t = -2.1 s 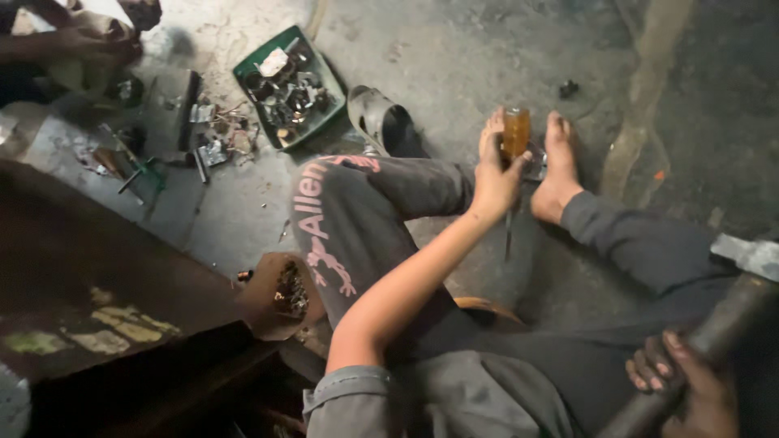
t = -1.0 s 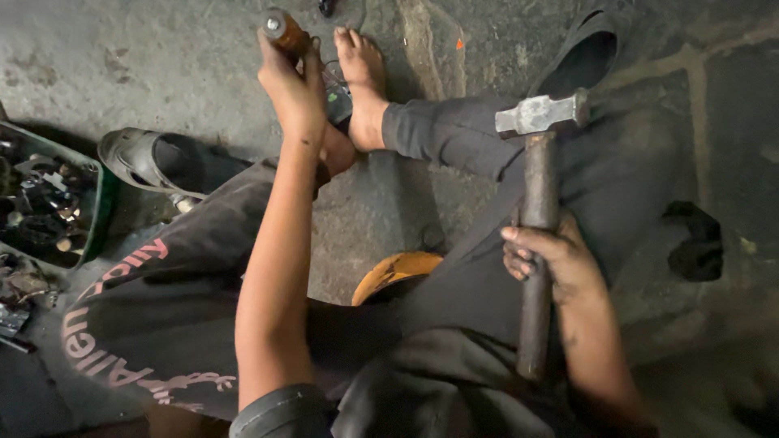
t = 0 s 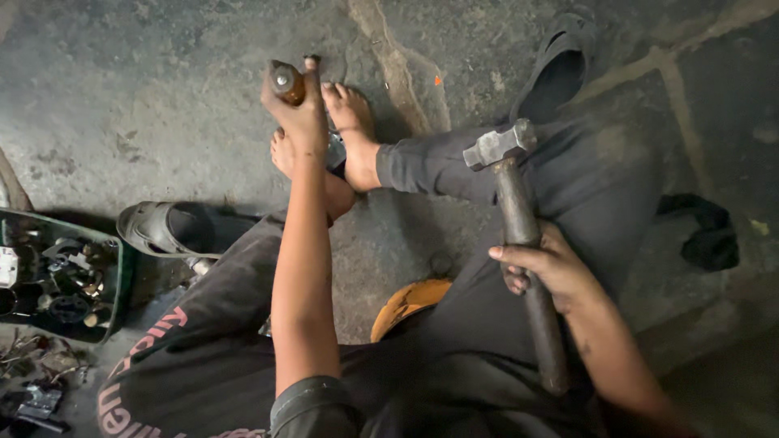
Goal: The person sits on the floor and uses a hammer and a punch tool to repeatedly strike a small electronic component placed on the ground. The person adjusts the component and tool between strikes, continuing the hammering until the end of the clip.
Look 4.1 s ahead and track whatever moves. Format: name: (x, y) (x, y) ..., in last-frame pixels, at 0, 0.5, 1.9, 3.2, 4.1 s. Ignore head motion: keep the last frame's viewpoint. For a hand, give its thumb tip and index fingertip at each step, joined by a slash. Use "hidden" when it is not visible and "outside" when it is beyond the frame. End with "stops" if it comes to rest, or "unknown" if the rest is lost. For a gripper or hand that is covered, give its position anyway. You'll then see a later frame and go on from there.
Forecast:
amber-handled screwdriver: (292, 92) (306, 97) (323, 77) (347, 95) (248, 122)
hammer with shiny silver head and brown handle: (526, 243) (528, 241) (449, 74) (390, 83) (474, 87)
left hand: (312, 58)/(271, 56) (323, 67)/(310, 79) (345, 56)/(313, 34) (366, 79)/(347, 63) (237, 89)/(239, 103)
right hand: (496, 255)/(511, 254) (499, 257)/(514, 254) (432, 113)/(435, 89) (402, 126)/(418, 86) (445, 138)/(456, 105)

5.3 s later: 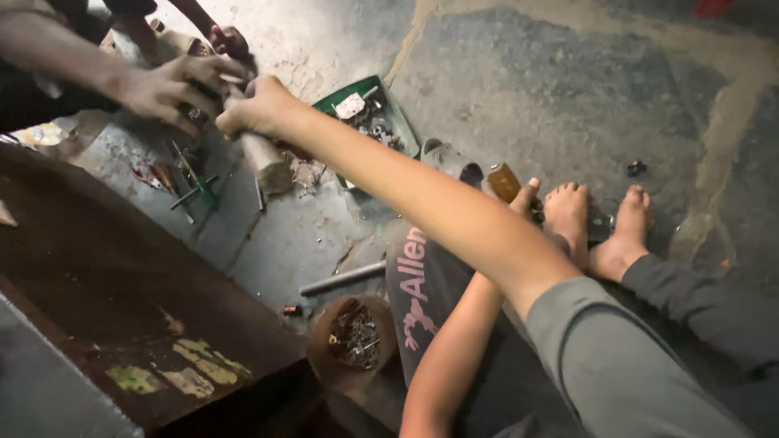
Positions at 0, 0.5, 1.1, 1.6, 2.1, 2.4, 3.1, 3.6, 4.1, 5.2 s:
amber-handled screwdriver: (521, 202) (512, 204) (709, 289) (716, 318) (746, 322) (747, 325) (556, 427) (555, 417) outside (599, 166)
hammer with rusty head and dark grey handle: (353, 275) (353, 275) (353, 275) (353, 275) (353, 275) (388, 283) (501, 308) (615, 379) (643, 394) (702, 404)
left hand: (541, 193)/(529, 185) (501, 177)/(515, 180) (395, 216)/(387, 193) (493, 267)/(476, 238) (506, 265)/(484, 233) (412, 242)/(383, 219) (532, 387)/(512, 333) (556, 416)/(545, 371) (492, 379)/(540, 396) (625, 177)/(601, 164)
right hand: (221, 124)/(230, 112) (529, 248)/(552, 186) (669, 308)/(677, 323) (676, 325)/(689, 349) (703, 321)/(719, 347) (704, 329)/(711, 353) outside/(600, 432) outside (731, 368)/(657, 335) (685, 412)/(671, 412)

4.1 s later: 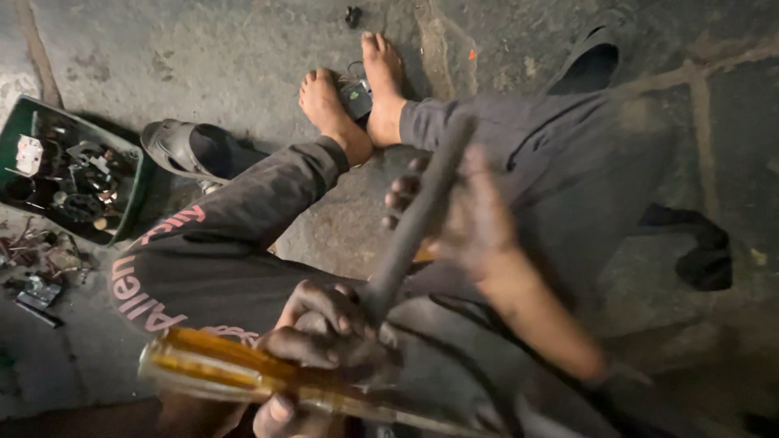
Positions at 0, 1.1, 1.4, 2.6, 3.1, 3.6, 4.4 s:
amber-handled screwdriver: (316, 392) (252, 45) (303, 51) (357, 43) (330, 52) (371, 52) (368, 55)
hammer with rusty head and dark grey handle: (402, 249) (489, 197) (499, 200) (448, 117) (409, 111) (450, 149) (445, 83)
left hand: (238, 368)/(310, 332) (284, 41)/(257, 40) (322, 48)/(306, 37) (371, 50)/(339, 36) (348, 54)/(326, 33) (379, 59)/(353, 32) (379, 63)/(357, 39)
right hand: (475, 157)/(415, 172) (486, 209)/(479, 216) (494, 208)/(482, 206) (415, 143)/(439, 141) (395, 139)/(416, 130) (414, 159)/(430, 154) (421, 124)/(442, 110)

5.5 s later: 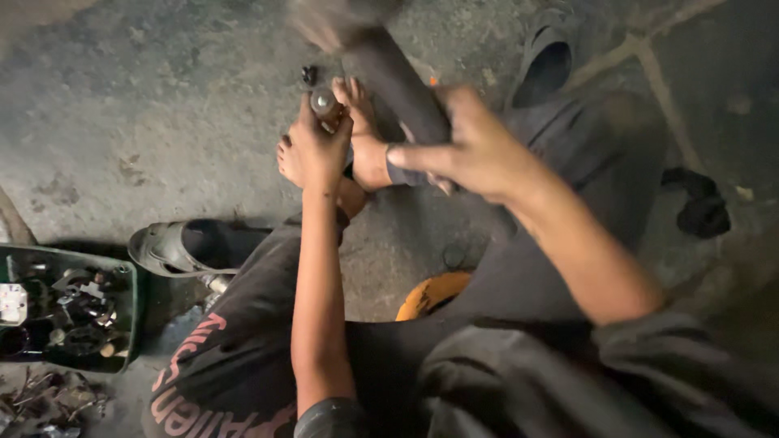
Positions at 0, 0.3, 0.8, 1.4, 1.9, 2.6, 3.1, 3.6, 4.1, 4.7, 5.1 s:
amber-handled screwdriver: (326, 112) (303, 120) (282, 120) (303, 115) (350, 115) (333, 106) (332, 106) (319, 104) (306, 103) (297, 95) (301, 93)
hammer with rusty head and dark grey handle: (416, 109) (449, 149) (450, 155) (443, 165) (424, 139) (421, 115) (429, 111) (401, 133) (676, 221) outside outside
left hand: (347, 111)/(323, 99) (326, 99)/(293, 95) (304, 102)/(275, 96) (326, 100)/(278, 90) (367, 103)/(351, 83) (351, 81)/(325, 74) (348, 90)/(315, 74) (334, 104)/(291, 85) (325, 85)/(295, 74) (313, 71)/(277, 67) (316, 73)/(281, 63)
right hand: (402, 160)/(412, 138) (424, 179)/(433, 166) (428, 185)/(433, 172) (426, 196)/(430, 183) (405, 178)/(413, 161) (410, 158)/(426, 140) (404, 153)/(424, 141) (398, 176)/(415, 162) (619, 251)/(641, 239) outside (742, 295)/(776, 290)

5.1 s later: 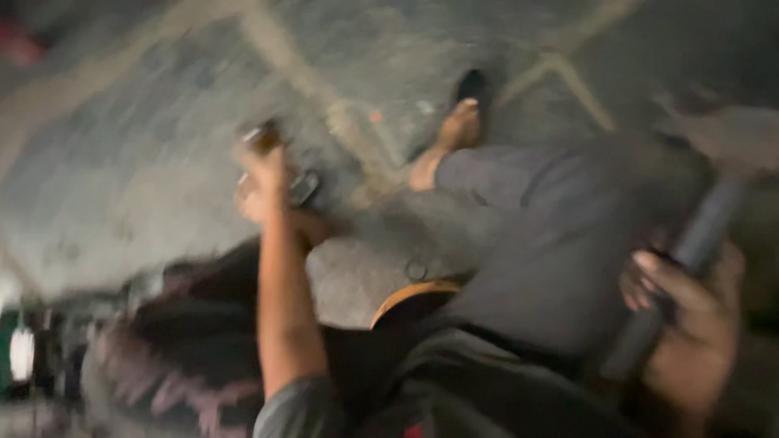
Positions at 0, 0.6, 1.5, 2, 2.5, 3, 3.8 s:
amber-handled screwdriver: (264, 142) (276, 130) (309, 201) (338, 225) (335, 236) (343, 228) (370, 261)
hammer with rusty head and dark grey handle: (691, 255) (653, 252) (597, 247) (603, 244) (614, 219) (624, 199) (576, 209)
left hand: (274, 124)/(244, 120) (280, 112)/(253, 110) (296, 178)/(289, 178) (348, 207)/(315, 204) (330, 222)/(305, 229) (350, 213)/(322, 211) (373, 247)/(371, 247)
right hand: (647, 257)/(677, 248) (636, 207)/(631, 184) (598, 211)/(575, 203) (597, 233)/(587, 222) (653, 239)/(629, 231) (616, 224)/(605, 216) (565, 250)/(556, 235)

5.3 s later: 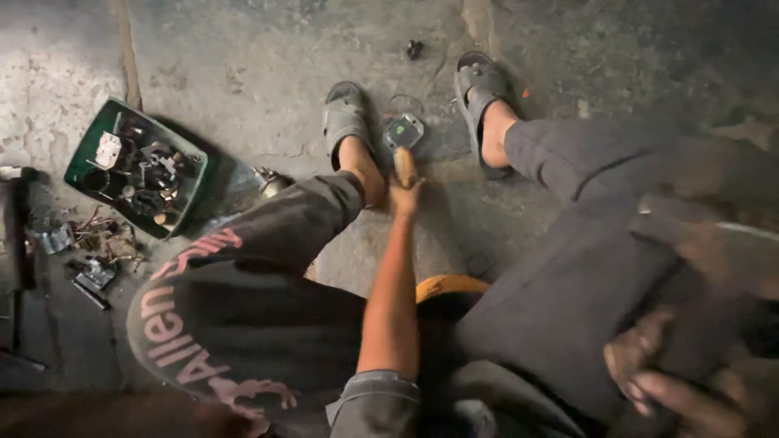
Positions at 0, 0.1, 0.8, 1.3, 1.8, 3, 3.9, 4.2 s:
amber-handled screwdriver: (405, 180) (421, 172) (403, 151) (383, 149) (418, 120) (411, 165) (404, 152) (399, 149)
hammer with rusty head and dark grey handle: (694, 335) (721, 327) (737, 323) (703, 297) (720, 277) (663, 304) (701, 312) (714, 309)
small square metal component with green sticker: (403, 131) (403, 131) (403, 123) (409, 129) (409, 129) (409, 129) (413, 124) (413, 118)
left hand: (430, 169)/(402, 164) (439, 167)/(393, 151) (406, 142)/(407, 99) (393, 118)/(393, 134) (429, 94)/(424, 100) (435, 151)/(429, 161) (419, 136)/(394, 134) (405, 122)/(392, 128)
right hand: (657, 381)/(652, 344) (681, 388)/(668, 345) (714, 335)/(681, 321) (681, 309)/(676, 283) (696, 290)/(687, 271) (628, 318)/(632, 293) (677, 335)/(666, 309) (692, 307)/(672, 284)

